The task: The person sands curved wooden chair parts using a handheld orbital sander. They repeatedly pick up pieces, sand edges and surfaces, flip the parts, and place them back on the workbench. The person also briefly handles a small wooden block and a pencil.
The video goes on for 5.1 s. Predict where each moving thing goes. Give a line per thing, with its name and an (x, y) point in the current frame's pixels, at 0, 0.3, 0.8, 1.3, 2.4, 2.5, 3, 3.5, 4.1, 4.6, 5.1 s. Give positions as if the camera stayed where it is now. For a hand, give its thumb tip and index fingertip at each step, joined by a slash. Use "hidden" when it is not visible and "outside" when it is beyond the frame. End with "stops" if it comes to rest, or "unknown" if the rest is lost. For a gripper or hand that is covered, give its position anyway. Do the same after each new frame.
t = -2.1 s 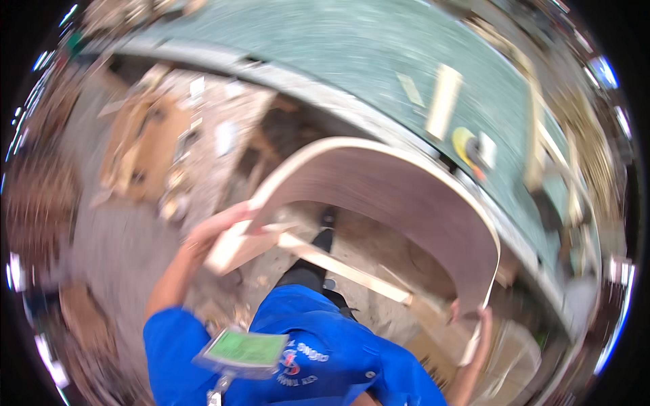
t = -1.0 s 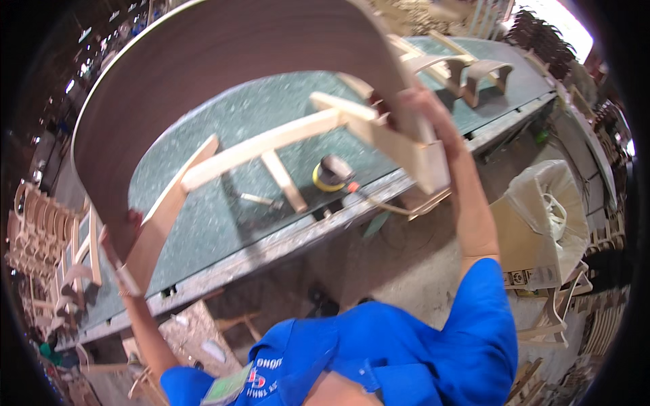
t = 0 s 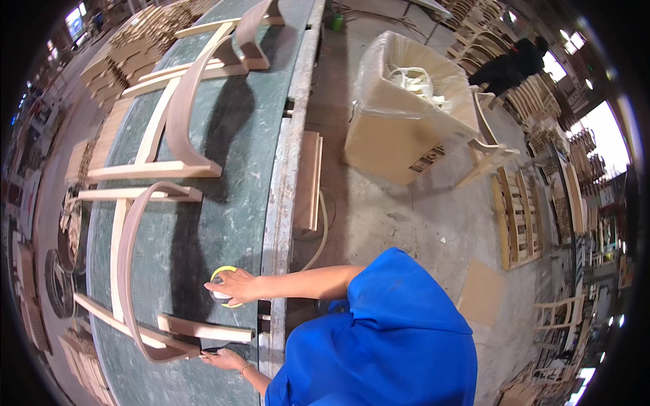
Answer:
orbital sander with yellow pad: (225, 287) (228, 286) (231, 279) (233, 277) (188, 388) (187, 385) (197, 384) (199, 405) outside outside outside
long pale wooden block: (205, 330) (205, 330) (205, 330) (210, 338) outside stops
thin pencil-like tool: (211, 351) (223, 355) outside stops
left hand: (214, 353)/(197, 352) (209, 356)/(205, 361) (193, 394)/(194, 400) (236, 342)/(219, 351) outside outside outside outside unknown
right hand: (228, 303)/(204, 284) (235, 299)/(210, 284) (237, 287)/(210, 271) (241, 283)/(213, 271) (195, 399)/(174, 387) (198, 399)/(177, 385) (204, 396)/(181, 385) outside/(179, 403) unknown

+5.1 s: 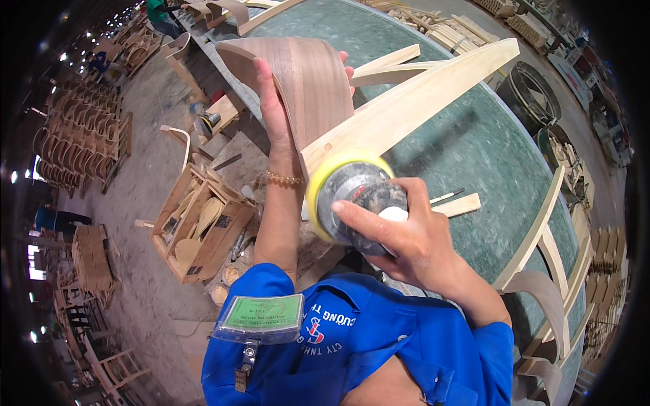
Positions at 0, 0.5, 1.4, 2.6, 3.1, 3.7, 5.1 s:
wooden chair back frame with curved backrest: (307, 89) (308, 85) (311, 86) (403, 136) (422, 92) (371, 99) (385, 126)
orbital sander with yellow pad: (357, 203) (360, 161) (467, 147) (474, 279) (474, 279) (470, 280) (449, 47)
left hand: (255, 62)/(326, 50) (253, 60)/(324, 50) (259, 66)/(327, 55) (305, 139)/(338, 122) (296, 18)/(317, 15) (377, 99)/(397, 58) (393, 150)/(395, 129)
right hand: (379, 253)/(344, 209) (386, 209)/(356, 157) (470, 168)/(495, 125) (486, 242)/(463, 237) (438, 233)/(425, 228) (462, 282)/(490, 267) (456, 62)/outside

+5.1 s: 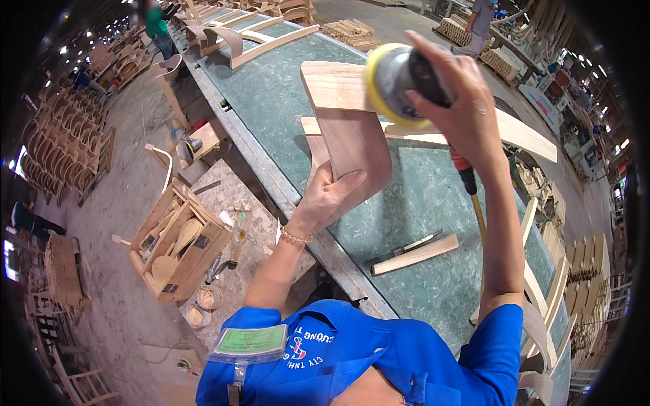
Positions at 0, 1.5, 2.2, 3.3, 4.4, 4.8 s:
wooden chair back frame with curved backrest: (355, 152) (338, 179) (361, 115) (366, 138) (373, 136) (368, 136)
orbital sander with yellow pad: (406, 83) (437, 305) (438, 313) stops
small white glue bottle: hidden (291, 245) hidden (394, 77) (422, 79) (380, 263)
left hand: (362, 173)/(364, 156) (334, 97)/(347, 97) (353, 104)/(360, 106) (367, 157)/(372, 140) (372, 147)/(377, 131) (354, 110)/(370, 101)
right hand: (416, 96)/(408, 38) (434, 288)/(442, 274) (291, 251)/(289, 244) (401, 107)/(409, 88) (422, 105)/(427, 94) (356, 268)/(358, 269)

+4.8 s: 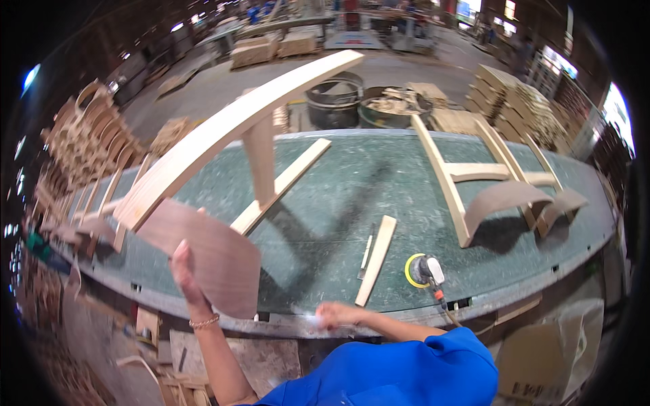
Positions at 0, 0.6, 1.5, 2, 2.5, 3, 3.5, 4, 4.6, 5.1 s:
wooden chair back frame with curved backrest: (208, 254) (210, 271) (240, 267) (240, 272) (244, 263) (241, 256) (252, 267) (238, 249) (255, 257) (266, 266)
orbital sander with yellow pad: (424, 271) (424, 271) (243, 197) (130, 262) (221, 194) (220, 187) (123, 293) (226, 156) (130, 263) (315, 142)
small white glue bottle: (310, 322) (272, 365) stops
left hand: (180, 250)/(187, 225) (190, 265)/(192, 230) (253, 285)/(246, 245) (253, 285)/(242, 248) (258, 281)/(246, 247) (257, 277)/(251, 251) (256, 275)/(245, 248) (251, 269)/(245, 245) (269, 279)/(262, 249) (291, 289)/(269, 244)
right hand: (313, 327)/(315, 325) (376, 275)/(382, 253) (258, 202)/(212, 163) (132, 259)/(89, 249) (227, 199)/(175, 173) (233, 191)/(181, 158) (144, 293)/(100, 306) (252, 165)/(205, 140) (148, 262)/(95, 253) (327, 147)/(300, 102)

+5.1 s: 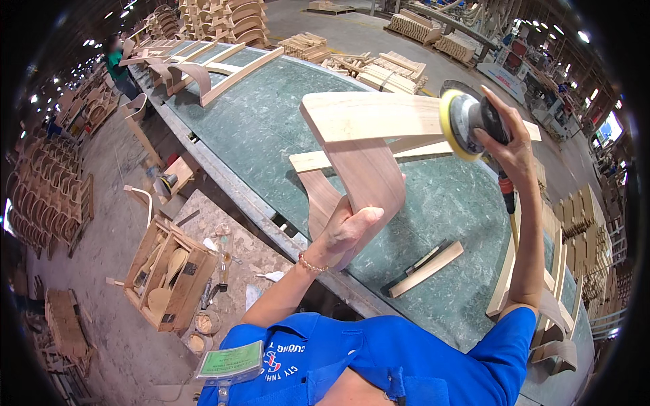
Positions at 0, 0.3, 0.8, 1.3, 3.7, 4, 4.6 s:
wooden chair back frame with curved backrest: (372, 181) (370, 199) (376, 215) (368, 226) hidden outside (411, 370)
orbital sander with yellow pad: (472, 124) (433, 147) (359, 153) (484, 249) (466, 330) stops
left hand: (382, 212)/(383, 168) (384, 231)/(390, 203) (383, 236)/(388, 224) (392, 260)/(390, 223) unknown
right hand: (477, 134)/(483, 88) (440, 166)/(434, 112) (355, 170)/(316, 127) (479, 263)/(509, 234) outside outside outside

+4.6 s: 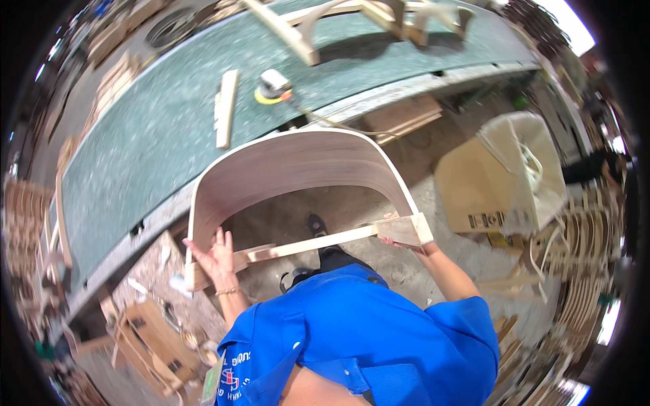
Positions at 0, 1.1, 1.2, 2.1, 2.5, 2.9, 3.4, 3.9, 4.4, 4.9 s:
wooden chair back frame with curved backrest: (300, 160) (246, 160) (246, 160) (253, 182) (243, 192) (282, 192) (283, 196) (277, 190) (274, 191) (256, 197)
orbital sander with yellow pad: (272, 87) (272, 87) (272, 87) (272, 87) (272, 87) (277, 82) (313, 135) (341, 163) (339, 163) (283, 182)
left hand: (186, 238)/(202, 222) (169, 322)/(192, 278) (167, 314)/(192, 268) (123, 261)/(133, 215) (232, 276)/(230, 275) (228, 277)/(230, 278) (227, 280)/(230, 284) (224, 275)/(228, 278) (224, 274)/(228, 278) (237, 277)/(231, 279)
right hand: (399, 212)/(388, 217) (382, 136)/(379, 136) (372, 125)/(369, 125) (381, 189)/(382, 189) (380, 180)/(380, 182) (302, 89)/(300, 67) (339, 137)/(325, 117) (365, 170)/(347, 150) (365, 171)/(348, 150) (321, 176)/(294, 153)

